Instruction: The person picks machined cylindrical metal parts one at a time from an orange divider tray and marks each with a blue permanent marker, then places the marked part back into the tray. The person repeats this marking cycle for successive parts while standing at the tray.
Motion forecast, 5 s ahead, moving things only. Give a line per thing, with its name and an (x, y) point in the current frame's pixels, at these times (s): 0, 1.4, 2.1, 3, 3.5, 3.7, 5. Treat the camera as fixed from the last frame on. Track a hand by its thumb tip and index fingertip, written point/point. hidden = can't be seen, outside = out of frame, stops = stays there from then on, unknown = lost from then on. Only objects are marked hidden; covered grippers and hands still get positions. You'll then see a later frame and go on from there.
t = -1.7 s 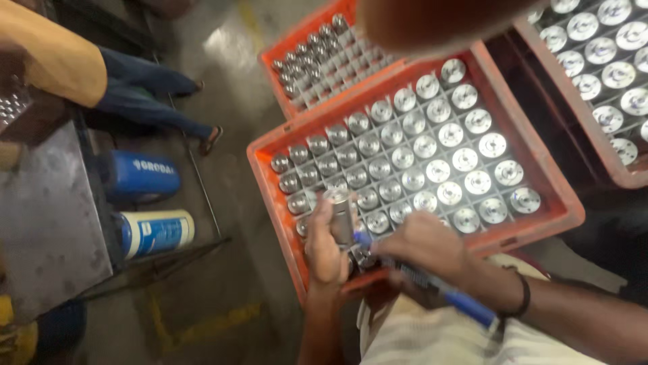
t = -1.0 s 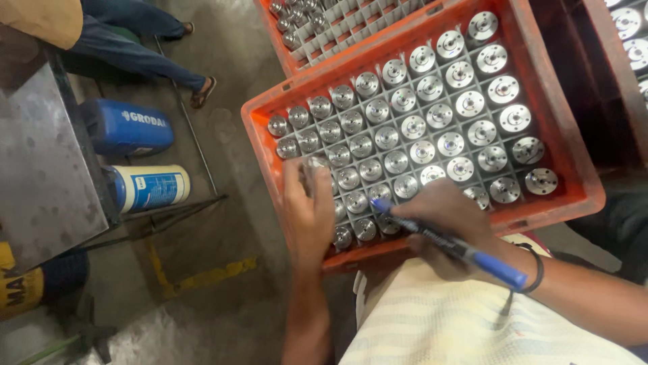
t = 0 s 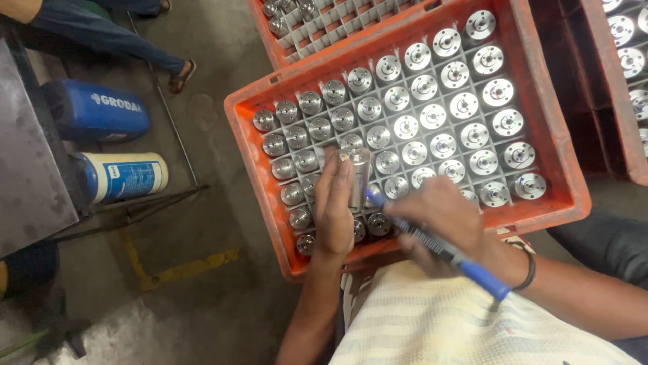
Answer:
blue permanent marker: (437, 245) (506, 187) (488, 230) (507, 238) (491, 253) (493, 247) (550, 216)
machined metal cylinder: (355, 178) hidden (333, 148) stops
machined metal cylinder: (351, 143) (347, 110) (382, 170) hidden hidden hidden (355, 140)
machined metal cylinder: (378, 136) (378, 136) (378, 136) (367, 139) (393, 174) (386, 168) (380, 131)
left hand: (341, 165)/(363, 152) (373, 108)/(347, 90) (382, 157)/(382, 149) (386, 110)/(391, 108) (404, 154)/(401, 141) (390, 148)/(395, 139) (399, 163)/(372, 159)
right hand: (391, 238)/(387, 218) (455, 181)/(444, 164) (439, 226)/(426, 213) (465, 220)/(454, 196) (456, 232)/(446, 215) (453, 228)/(443, 210) (507, 205)/(490, 178)

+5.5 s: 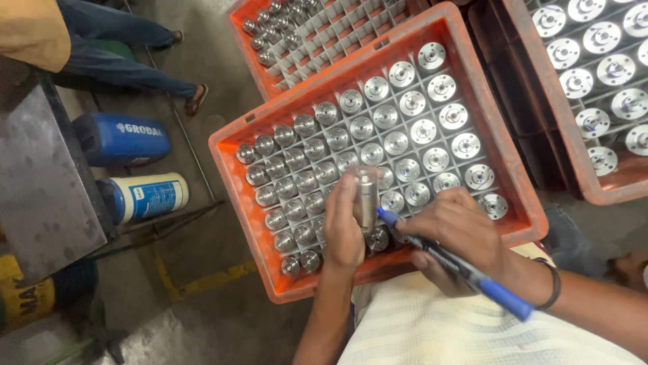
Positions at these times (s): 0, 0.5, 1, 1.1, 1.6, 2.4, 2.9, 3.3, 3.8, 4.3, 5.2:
blue permanent marker: (455, 264) (449, 277) (511, 241) (507, 238) (482, 269) (508, 249) (512, 233) (474, 270) (478, 265) (495, 242) (486, 259)
machined metal cylinder: (367, 198) (367, 202) hidden hidden hidden hidden hidden hidden (337, 194) stops
machined metal cylinder: hidden hidden hidden (360, 180) (383, 200) (374, 187) hidden hidden hidden hidden hidden
machined metal cylinder: (372, 153) (372, 153) (372, 153) (372, 153) (372, 153) (372, 153) (371, 150) (376, 179) (380, 198) (366, 153) (369, 156)
machined metal cylinder: (361, 128) (361, 128) (361, 128) (361, 128) (361, 128) (361, 128) (361, 128) (361, 128) (361, 128) (361, 128) (384, 194)
left hand: (346, 181)/(376, 174) (358, 189)/(366, 176) (393, 189)/(369, 179) (396, 181)/(372, 169) (367, 179)/(395, 173) (386, 188)/(368, 166) (386, 151)/(362, 144) (357, 162)/(385, 156) (385, 186)/(378, 168) (376, 153)/(359, 138) (374, 180)/(385, 167)
right hand: (411, 255)/(404, 236) (413, 266)/(406, 244) (465, 231)/(456, 202) (465, 226)/(455, 200) (436, 256)/(429, 231) (458, 235)/(451, 210) (467, 222)/(455, 197) (440, 249)/(431, 230) (433, 258)/(425, 232) (450, 231)/(442, 207) (432, 253)/(424, 234)

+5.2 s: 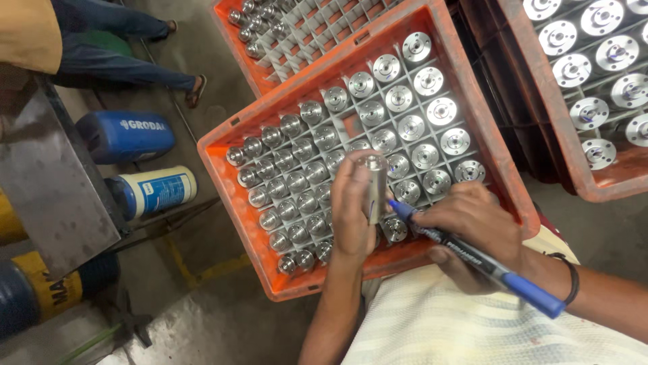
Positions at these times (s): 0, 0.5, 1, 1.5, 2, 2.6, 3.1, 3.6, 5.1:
blue permanent marker: (474, 258) (472, 248) (472, 239) (479, 244) (468, 255) (467, 244) (450, 263) (442, 269) (446, 260)
machined metal cylinder: (374, 189) (341, 139) (344, 133) (347, 127) stops
machined metal cylinder: (336, 98) (336, 98) (336, 98) (306, 125) (368, 188) (335, 100) stops
machined metal cylinder: (313, 113) (313, 113) (313, 113) (313, 113) (313, 113) (313, 113) (288, 151) (361, 192) (312, 113)
machined metal cylinder: (292, 125) (292, 125) (292, 125) (292, 125) (292, 125) (292, 125) (292, 125) (292, 125) (353, 199)
left hand: (361, 176)/(373, 160) (352, 143)/(329, 124) (331, 111)/(314, 99) (318, 130)/(302, 102) (352, 170)/(369, 160) (337, 128)/(304, 100) (251, 149)/(286, 119) (352, 180)/(352, 164) (330, 178)/(353, 168)
right hand: (418, 252)/(411, 232) (425, 237)/(417, 211) (430, 229)/(420, 203) (426, 235)/(419, 210) (410, 249)/(402, 232) (425, 230)/(416, 206) (408, 250)/(401, 226) (404, 258)/(397, 233) (399, 260)/(389, 239)

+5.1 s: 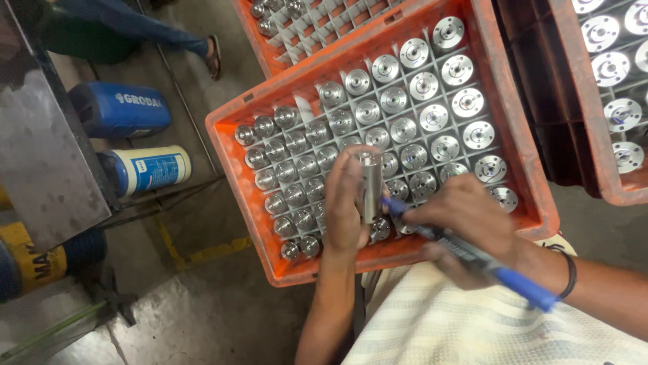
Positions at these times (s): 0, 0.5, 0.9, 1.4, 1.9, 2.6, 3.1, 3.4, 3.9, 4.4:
blue permanent marker: (469, 253) (462, 249) (471, 242) (442, 274) (459, 254) (465, 260) (455, 263) (455, 263) (477, 247) (504, 255)
machined metal cylinder: (370, 187) (301, 111) (308, 110) stops
machined metal cylinder: (317, 131) (310, 137) (306, 141) (360, 184) (315, 154) (316, 141) (317, 133) stops
machined metal cylinder: (342, 122) (342, 122) (342, 122) (342, 122) (342, 122) (309, 146) (366, 185) (350, 174) (333, 126) (342, 133)
left hand: (349, 162)/(372, 154) (311, 123)/(290, 103) (318, 145)/(296, 126) (336, 164)/(373, 158) (331, 153)/(321, 141) (293, 153)/(302, 121) (355, 164)/(366, 150) (348, 154)/(353, 143) (336, 130)/(315, 120) (362, 175)/(343, 173)
right hand: (420, 251)/(408, 229) (420, 234)/(414, 211) (425, 227)/(417, 203) (405, 255)/(396, 232) (412, 243)/(402, 221) (419, 244)/(413, 219) (416, 251)/(409, 229) (410, 244)/(400, 227) (430, 233)/(424, 206) (454, 241)/(446, 210)

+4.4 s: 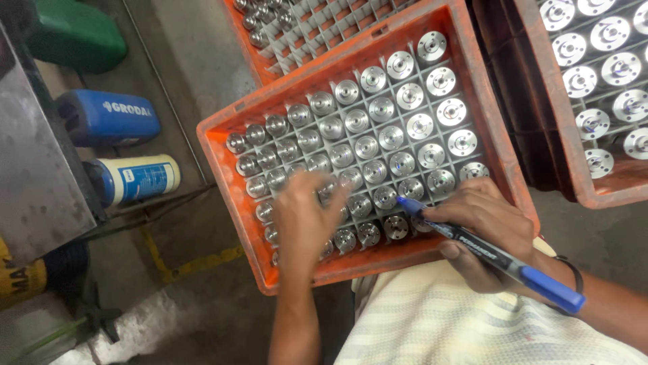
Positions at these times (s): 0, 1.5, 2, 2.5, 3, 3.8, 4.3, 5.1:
blue permanent marker: (489, 253) (516, 263) (528, 293) (469, 311) (507, 291) (440, 256) (403, 269) (401, 256)
machined metal cylinder: (359, 205) (361, 218) hidden hidden hidden (338, 224) hidden hidden
machined metal cylinder: (385, 197) (385, 197) (377, 214) (389, 222) (381, 226) (366, 209) stops
machined metal cylinder: (288, 149) (288, 149) (288, 149) (288, 149) (288, 149) (271, 163) (337, 198) (276, 157)
left hand: (353, 179)/(334, 178) (374, 224)/(354, 201) (359, 212)/(369, 183) (384, 206)/(379, 184) (400, 227)/(384, 201) (280, 165)/(257, 155) (312, 191)/(335, 177) (283, 164)/(268, 147)
right hand: (442, 241)/(433, 212) (468, 253)/(457, 222) (478, 279)/(466, 254) (435, 295)/(428, 270) (466, 272)/(460, 241) (412, 241)/(403, 221) (374, 259)/(366, 233) (375, 246)/(367, 220)

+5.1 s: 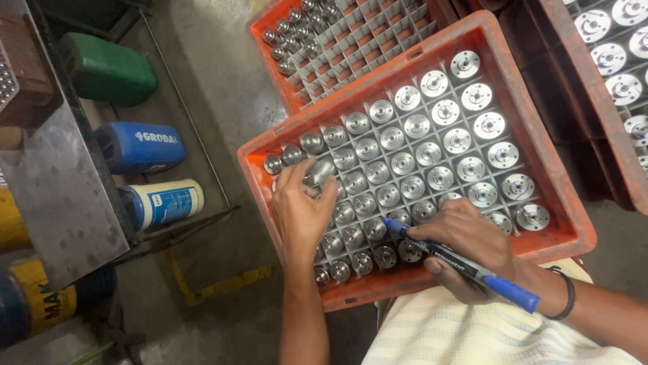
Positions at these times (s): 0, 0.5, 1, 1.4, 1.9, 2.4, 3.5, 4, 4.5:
blue permanent marker: (460, 264) (469, 254) (465, 284) (450, 284) (457, 263) (449, 278) (452, 274) (438, 290) (437, 292)
machined metal cylinder: (312, 143) (284, 157) (369, 216) (344, 209) (313, 147) stops
machined metal cylinder: (293, 155) (293, 155) (293, 155) (293, 155) (290, 156) (361, 214) (293, 157) stops
machined metal cylinder: (304, 176) (304, 176) (304, 176) (304, 176) (304, 176) (304, 176) (300, 180) (356, 218) (342, 222)
left hand: (327, 179)/(312, 163) (285, 168)/(270, 139) (352, 202)/(372, 190) (338, 192)/(341, 181) (298, 165)/(277, 153) (339, 200)/(367, 190) (306, 185)/(286, 176) (334, 206)/(360, 195) (331, 209)/(334, 197)
right hand: (431, 255)/(420, 229) (436, 246)/(423, 220) (425, 274)/(413, 254) (412, 274)/(401, 257) (423, 255)/(414, 232) (412, 269)/(403, 245) (417, 266)/(410, 243) (405, 279)/(396, 260) (404, 281)/(394, 266)

